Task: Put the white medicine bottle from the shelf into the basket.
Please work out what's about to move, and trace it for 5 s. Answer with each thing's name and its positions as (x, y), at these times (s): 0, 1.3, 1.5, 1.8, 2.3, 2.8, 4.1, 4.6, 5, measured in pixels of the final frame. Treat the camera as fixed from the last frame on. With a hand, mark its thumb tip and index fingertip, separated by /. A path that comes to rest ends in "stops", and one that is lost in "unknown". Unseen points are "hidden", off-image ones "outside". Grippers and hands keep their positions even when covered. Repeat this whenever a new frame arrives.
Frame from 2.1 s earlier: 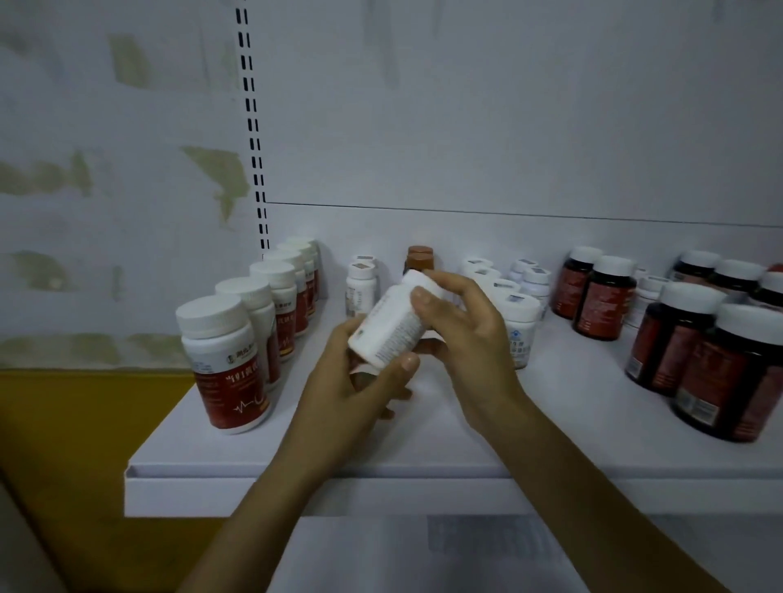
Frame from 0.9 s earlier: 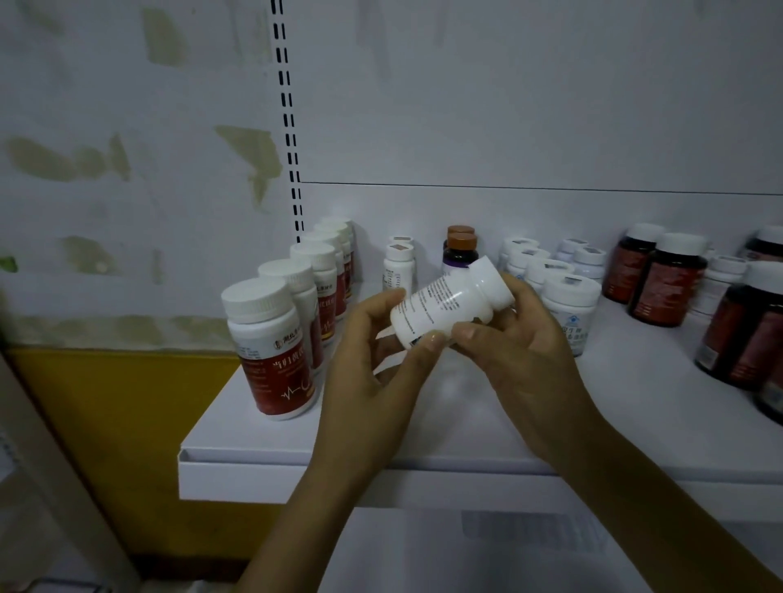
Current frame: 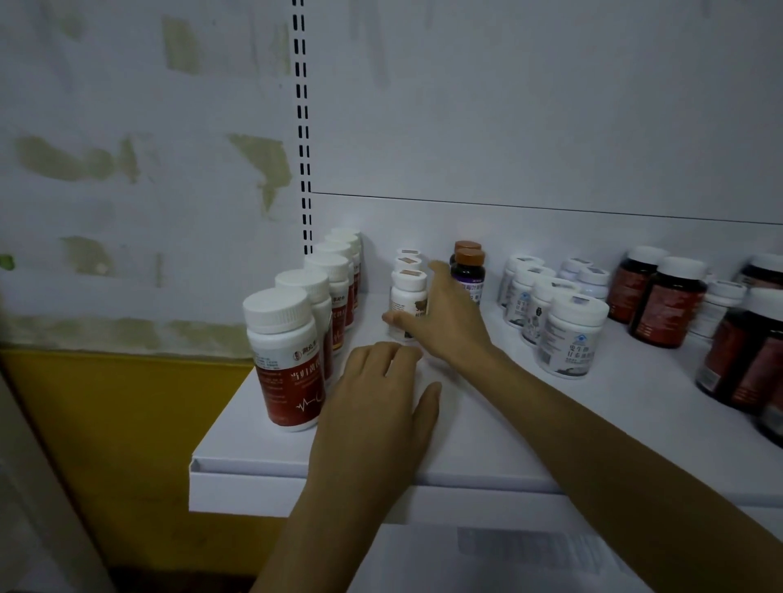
small white medicine bottle: (407, 264) (420, 285) (427, 308) (429, 311) (441, 339) hidden hidden hidden hidden
left hand: (438, 386)/(417, 371) (423, 325)/(394, 286) (428, 342)/(409, 310) (436, 340)/(416, 306) (460, 385)/(432, 340) unknown
right hand: (385, 310)/(423, 262) (451, 262)/(459, 249) (450, 291)/(444, 279) (451, 304)/(433, 275) (444, 340)/(453, 289) unknown

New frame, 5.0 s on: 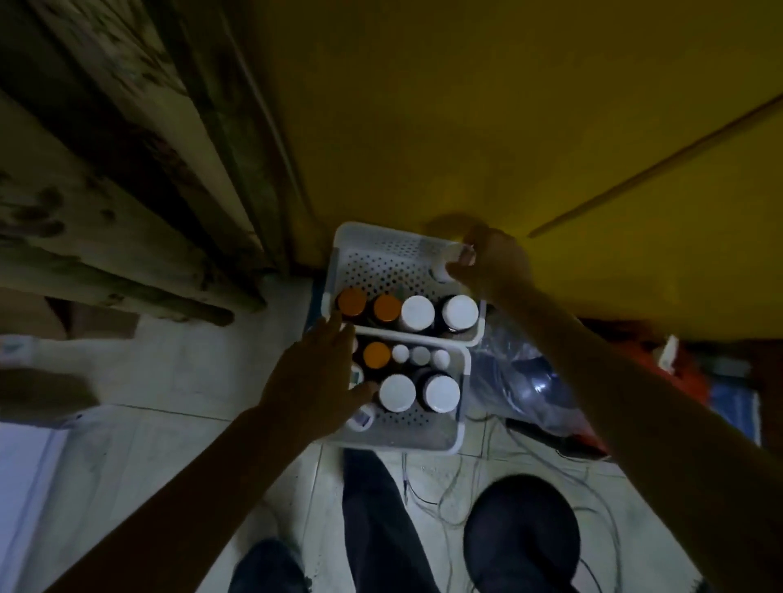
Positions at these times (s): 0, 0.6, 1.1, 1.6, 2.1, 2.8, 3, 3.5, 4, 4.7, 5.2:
small white medicine bottle: (454, 262) (453, 271) (451, 275) (460, 293) hidden hidden hidden hidden hidden hidden hidden
left hand: (382, 376)/(358, 311) (396, 352)/(374, 291) (398, 359)/(382, 295) (262, 381)/(179, 291) unknown
right hand: (449, 262)/(463, 246) (449, 283)/(458, 262) (454, 283)/(452, 259) (302, 316)/(303, 234) unknown

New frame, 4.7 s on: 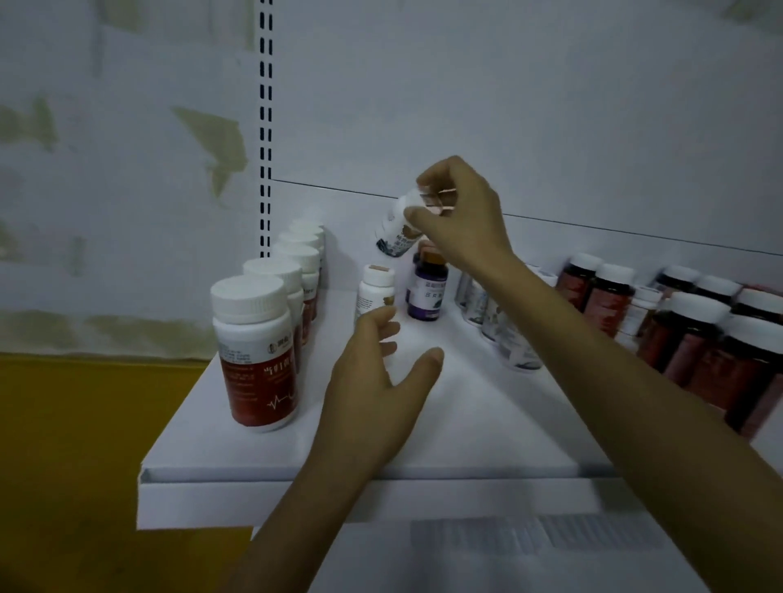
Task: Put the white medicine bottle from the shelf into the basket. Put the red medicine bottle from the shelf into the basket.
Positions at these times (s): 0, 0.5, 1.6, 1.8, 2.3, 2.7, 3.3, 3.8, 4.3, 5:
small white medicine bottle: (401, 224) (417, 295) (416, 320) (435, 314) (417, 304) (403, 314) (375, 242) (371, 263) stops
left hand: (439, 347)/(399, 295) (425, 334)/(403, 308) (432, 375)/(394, 309) (412, 336)/(426, 324) (423, 344)/(419, 300) (428, 362)/(382, 315) (441, 361)/(388, 282) (448, 362)/(398, 289) (444, 369)/(410, 305) (241, 543)/(174, 431)
right hand: (410, 210)/(420, 185) (457, 289)/(447, 260) (420, 335)/(429, 293) (443, 324)/(434, 280) (449, 318)/(421, 287) (433, 280)/(422, 265) (366, 216)/(383, 215) (352, 248)/(383, 235) (395, 236)/(422, 235) (275, 429)/(325, 360)

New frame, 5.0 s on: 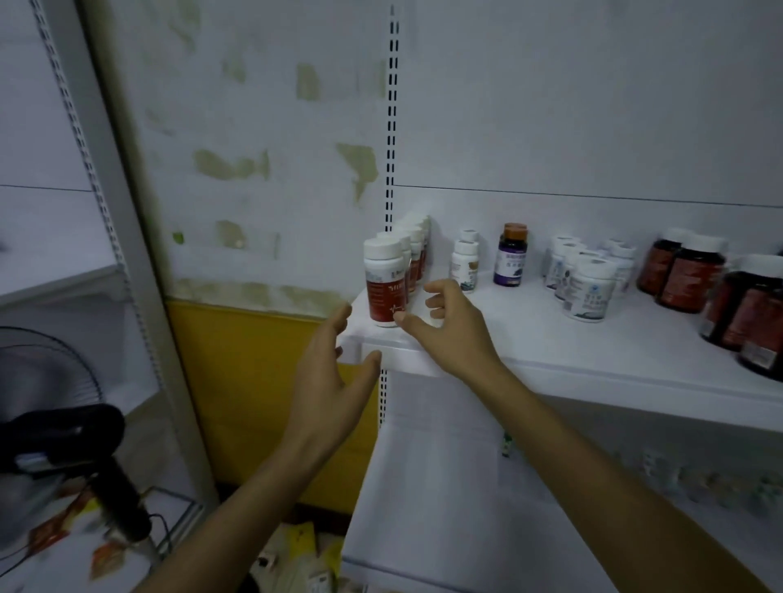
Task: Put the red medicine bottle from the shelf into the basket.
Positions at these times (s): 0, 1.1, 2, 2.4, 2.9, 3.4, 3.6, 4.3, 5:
red-labelled medicine bottle with white cap: (385, 281) (393, 288) (359, 296) (369, 301) (391, 318) (375, 286) (372, 286) (370, 282) (357, 272)
red-labelled medicine bottle with white cap: (400, 258) (400, 258) (400, 258) (400, 258) (400, 258) (400, 258) (400, 258) (395, 239) (431, 263)
left hand: (378, 349)/(351, 298) (373, 278)/(384, 254) (335, 284)/(375, 289) (356, 321)/(374, 286) (370, 353)/(379, 292) (361, 318)/(360, 256) (377, 309)/(372, 271) (378, 314)/(365, 273) (387, 296)/(355, 224)
right hand: (393, 312)/(421, 287) (368, 307)/(403, 289) (331, 320)/(329, 325) (382, 338)/(385, 346) (382, 330)/(396, 310) (366, 301)/(400, 273) (356, 299)/(377, 266) (391, 275)/(397, 265) (402, 262)/(439, 251)

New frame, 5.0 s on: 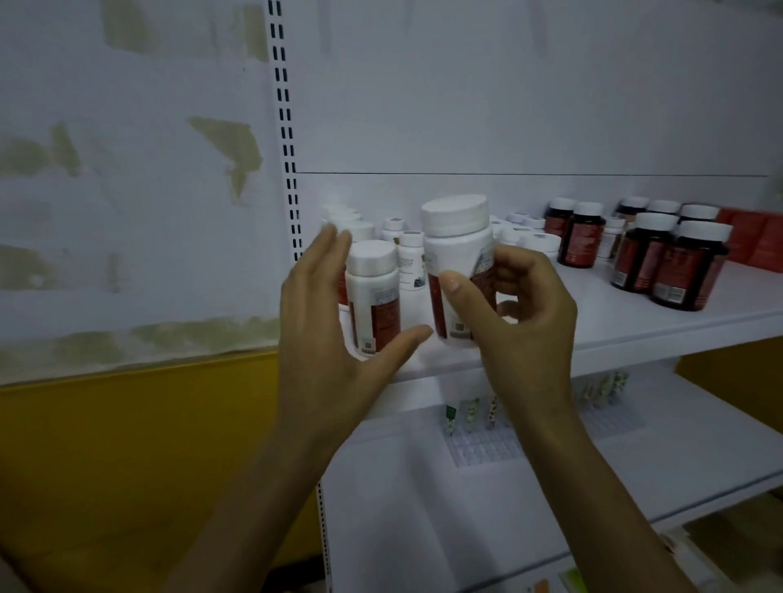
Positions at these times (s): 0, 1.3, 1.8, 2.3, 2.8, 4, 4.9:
red-labelled medicine bottle with white cap: (460, 267) hidden hidden outside outside outside hidden

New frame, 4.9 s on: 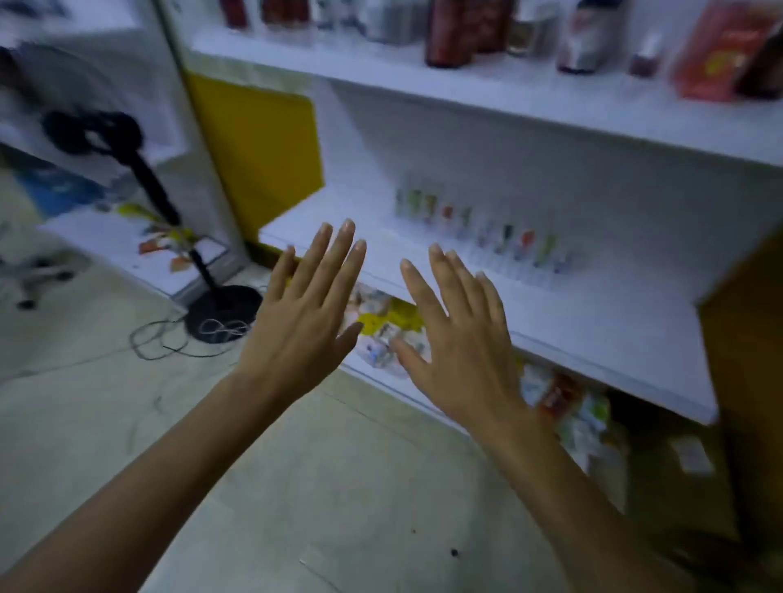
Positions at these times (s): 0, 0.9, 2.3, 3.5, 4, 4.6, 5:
red-labelled medicine bottle with white cap: hidden outside outside outside outside (285, 263) (544, 521)
left hand: (362, 317)/(354, 236) outside outside outside outside (276, 225)/(325, 286) (545, 497)/(564, 531)
right hand: (394, 332)/(410, 260) outside outside outside outside (252, 208)/(296, 195) (584, 552)/(620, 560)

